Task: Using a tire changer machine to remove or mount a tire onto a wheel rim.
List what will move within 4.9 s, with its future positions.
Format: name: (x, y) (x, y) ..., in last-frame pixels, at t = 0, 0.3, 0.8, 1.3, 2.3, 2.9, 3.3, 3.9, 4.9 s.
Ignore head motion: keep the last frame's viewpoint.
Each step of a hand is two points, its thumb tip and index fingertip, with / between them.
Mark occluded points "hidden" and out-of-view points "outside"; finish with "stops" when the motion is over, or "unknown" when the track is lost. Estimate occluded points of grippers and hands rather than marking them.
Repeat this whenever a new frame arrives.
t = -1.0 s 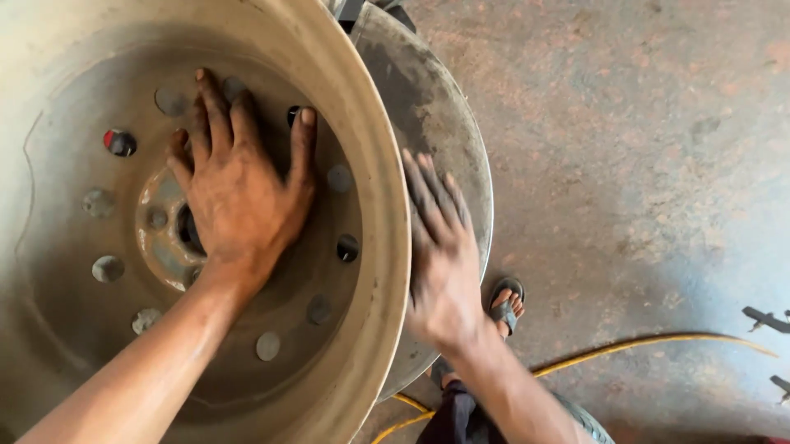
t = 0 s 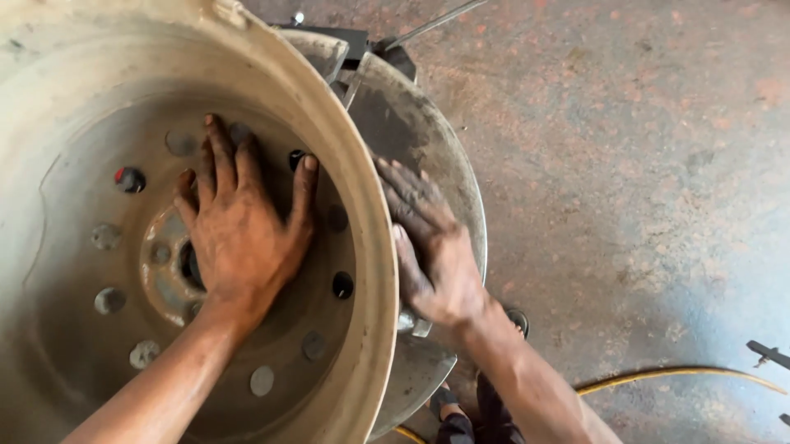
beige steel wheel rim: (179, 247) (172, 240) (159, 233) (149, 223) (170, 201) (174, 193) (176, 186) (193, 183) (193, 198)
left hand: (307, 167)/(242, 136) (302, 167)/(238, 133) (301, 173)/(234, 134) (294, 169)/(229, 127) (235, 149)/(155, 125) (283, 179)/(208, 116) (288, 183)/(218, 116) (287, 179)/(224, 116) (266, 163)/(224, 115)
right hand: (393, 259)/(385, 200) (383, 255)/(381, 189) (373, 212)/(359, 161) (364, 220)/(348, 166) (388, 231)/(370, 169) (379, 224)/(370, 163) (374, 213)/(358, 140) (391, 221)/(373, 171) (404, 230)/(418, 208)

